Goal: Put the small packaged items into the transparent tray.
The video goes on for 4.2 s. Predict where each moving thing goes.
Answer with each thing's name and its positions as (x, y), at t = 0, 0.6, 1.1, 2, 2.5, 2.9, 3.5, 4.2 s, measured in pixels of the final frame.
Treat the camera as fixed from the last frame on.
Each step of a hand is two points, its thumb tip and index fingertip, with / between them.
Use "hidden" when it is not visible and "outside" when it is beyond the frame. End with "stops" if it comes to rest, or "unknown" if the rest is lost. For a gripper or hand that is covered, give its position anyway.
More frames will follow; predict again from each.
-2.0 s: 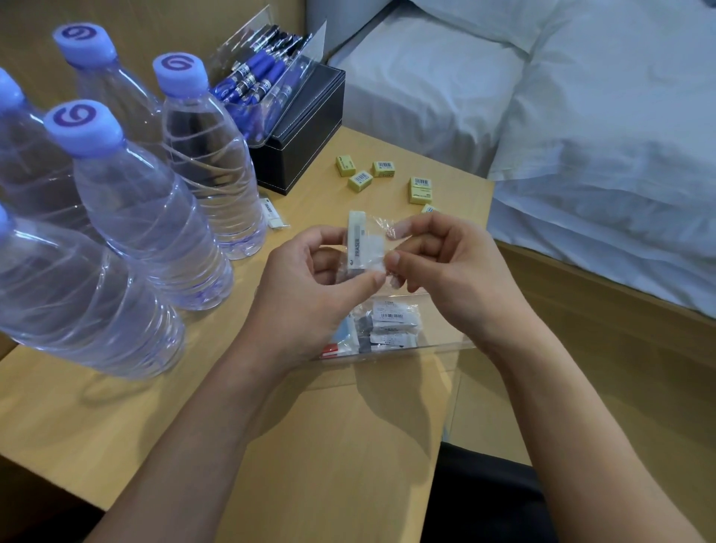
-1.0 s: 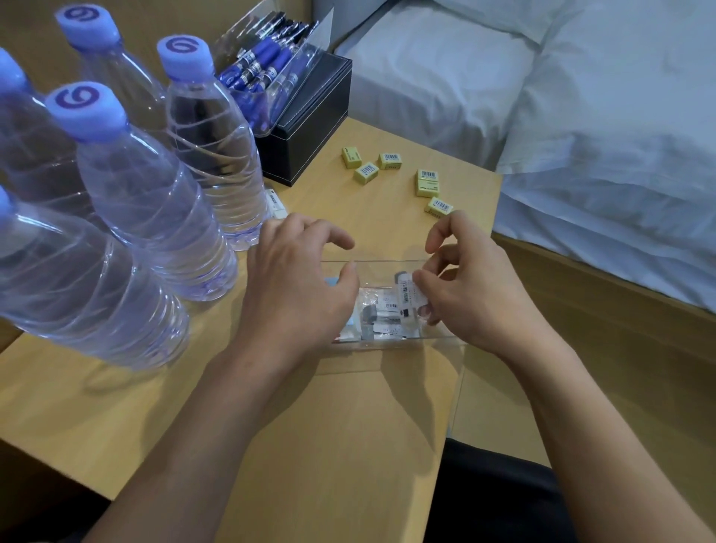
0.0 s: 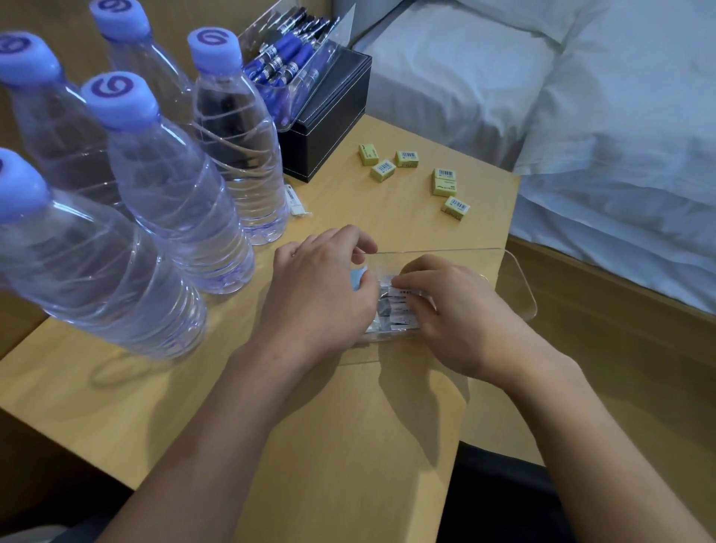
small white wrapped packet: (294, 200) (294, 200) (294, 200) (294, 200) (314, 214) (366, 194) (432, 253) (424, 278)
left hand: (370, 261)/(376, 244) (348, 260)/(367, 248) (341, 270)/(359, 256) (346, 273)/(363, 262) (349, 266)/(358, 259) (359, 247)/(363, 244) (385, 256)/(397, 220) (383, 277)/(390, 268)
right hand: (410, 289)/(393, 294) (386, 313)/(379, 317) (404, 337)/(397, 339) (321, 171)/(315, 187) (329, 215)/(330, 202) (383, 220)/(383, 207) (433, 262)/(434, 250) (431, 272)/(431, 265)

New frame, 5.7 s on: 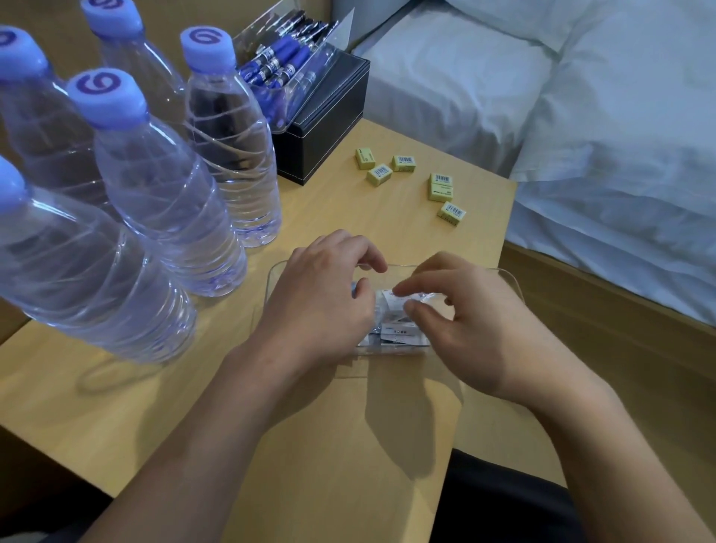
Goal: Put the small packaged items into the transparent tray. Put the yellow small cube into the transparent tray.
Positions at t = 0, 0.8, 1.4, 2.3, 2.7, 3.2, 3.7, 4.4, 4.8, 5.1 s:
small white wrapped packet: (394, 306) (388, 292) stops
small yellow cube: (452, 213) (447, 209) (447, 224) (426, 293) (428, 287) stops
small yellow cube: (441, 193) (441, 193) (441, 193) (441, 193) (441, 191) (434, 235) (424, 296) (424, 304) (431, 306) (431, 306)
left hand: (363, 275)/(385, 264) (399, 293)/(400, 298) (373, 278)/(372, 287) (378, 277)/(375, 288) stops
right hand: (402, 294)/(386, 289) (460, 210)/(451, 205) (443, 227)/(452, 209) (433, 278)/(418, 264) (443, 196)/(452, 178) (437, 203)/(451, 194) (422, 285)/(452, 286) (414, 305)/(437, 286) (450, 192)/(458, 205) (429, 183)/(429, 188)

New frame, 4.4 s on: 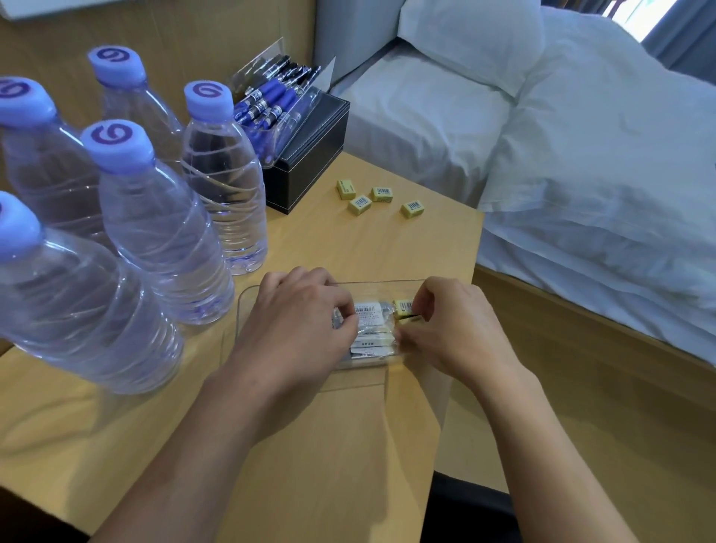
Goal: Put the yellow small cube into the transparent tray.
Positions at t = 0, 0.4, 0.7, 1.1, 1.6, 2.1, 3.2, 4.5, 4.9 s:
small yellow cube: (413, 208) (413, 208) (409, 216) (405, 226) (405, 334) (408, 345) stops
small yellow cube: (359, 204) (359, 204) (359, 204) (359, 204) (359, 204) (359, 204) hidden (365, 179) hidden
small yellow cube: (381, 194) (381, 194) (381, 194) (381, 194) (381, 194) (381, 194) (381, 194) (364, 176) (350, 180)
right hand: (396, 328)/(416, 310) (426, 225)/(433, 236) (406, 213)/(406, 218) (409, 223)/(408, 217) (413, 329)/(413, 324) (420, 276)/(421, 288) (378, 217)/(380, 214) (380, 184)/(367, 169) (348, 194)/(344, 172)

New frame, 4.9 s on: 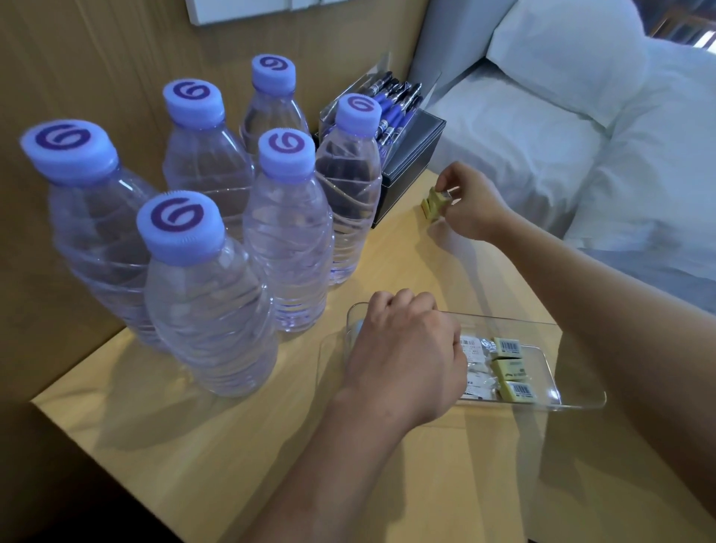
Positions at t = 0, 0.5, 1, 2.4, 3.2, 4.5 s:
small yellow cube: (442, 200) (456, 227) (475, 248) (532, 333) (537, 353) (529, 362)
small yellow cube: (431, 209) (445, 232) (461, 252) (518, 336) (517, 345) (521, 346)
left hand: (463, 333)/(458, 343) (464, 331)/(458, 341) (462, 330)/(457, 342) (439, 330)/(429, 341) stops
right hand: (439, 215)/(436, 192) (434, 234)/(458, 216) (455, 250)/(481, 239) (515, 340)/(536, 324) (524, 351)/(543, 340) (514, 356)/(543, 360)

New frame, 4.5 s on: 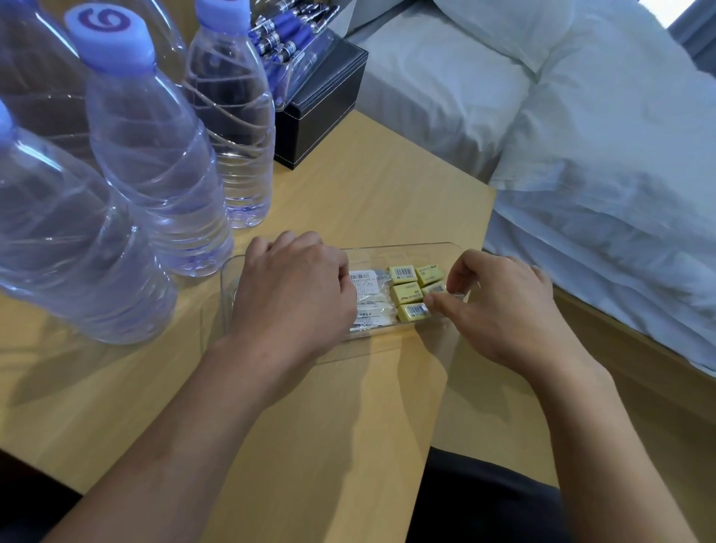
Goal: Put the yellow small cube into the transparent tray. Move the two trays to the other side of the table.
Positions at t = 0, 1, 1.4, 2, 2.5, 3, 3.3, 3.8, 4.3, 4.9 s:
transparent tray with blue notepad and packets: (357, 294) (357, 294) (366, 298) (367, 252) (368, 203) (366, 202) (365, 210) (392, 136) hidden hidden
transparent tray of pens: (289, 39) (289, 39) (289, 39) (289, 39) (289, 39) (300, 4) (331, 17) (579, 77) outside hidden
left hand: (348, 261)/(342, 276) (349, 260)/(344, 275) (351, 263)/(344, 278) (381, 308)/(338, 203) (390, 271)/(319, 230) (328, 230)/(309, 246) (301, 244)/(307, 268) (309, 207)/(310, 235) outside unknown
right hand: (423, 285)/(449, 287) (411, 296)/(422, 321) (395, 285)/(417, 247) (396, 220)/(402, 216) (369, 103)/(359, 120) (296, 29)/(304, 90) (347, 84)/(348, 85) (644, 178)/(586, 148) outside unknown

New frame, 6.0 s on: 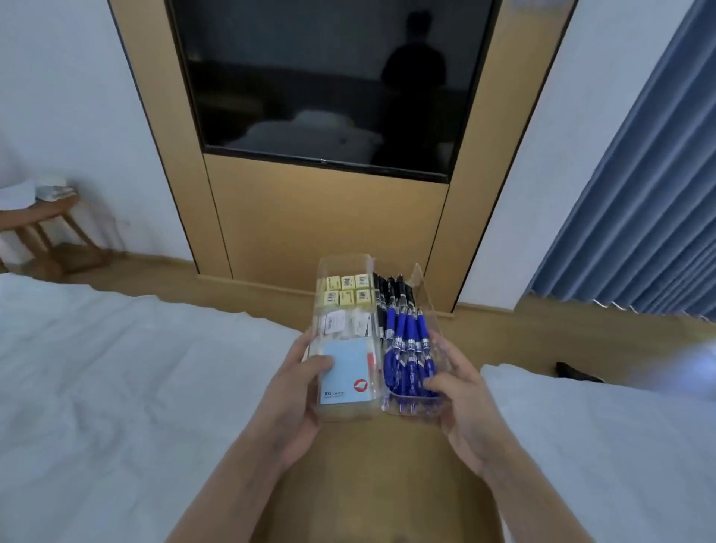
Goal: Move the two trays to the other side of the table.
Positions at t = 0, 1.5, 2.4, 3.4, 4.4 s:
transparent tray with blue notepad and packets: (347, 336) (281, 126) (139, 100) outside outside
transparent tray of pens: (405, 339) (303, 117) (160, 93) (1, 78) outside
left hand: (337, 361)/(334, 327) (279, 131)/(276, 123) (143, 106)/(132, 96) outside outside
right hand: (420, 382)/(416, 333) (313, 132)/(306, 118) (170, 106)/(157, 93) (18, 94)/outside outside

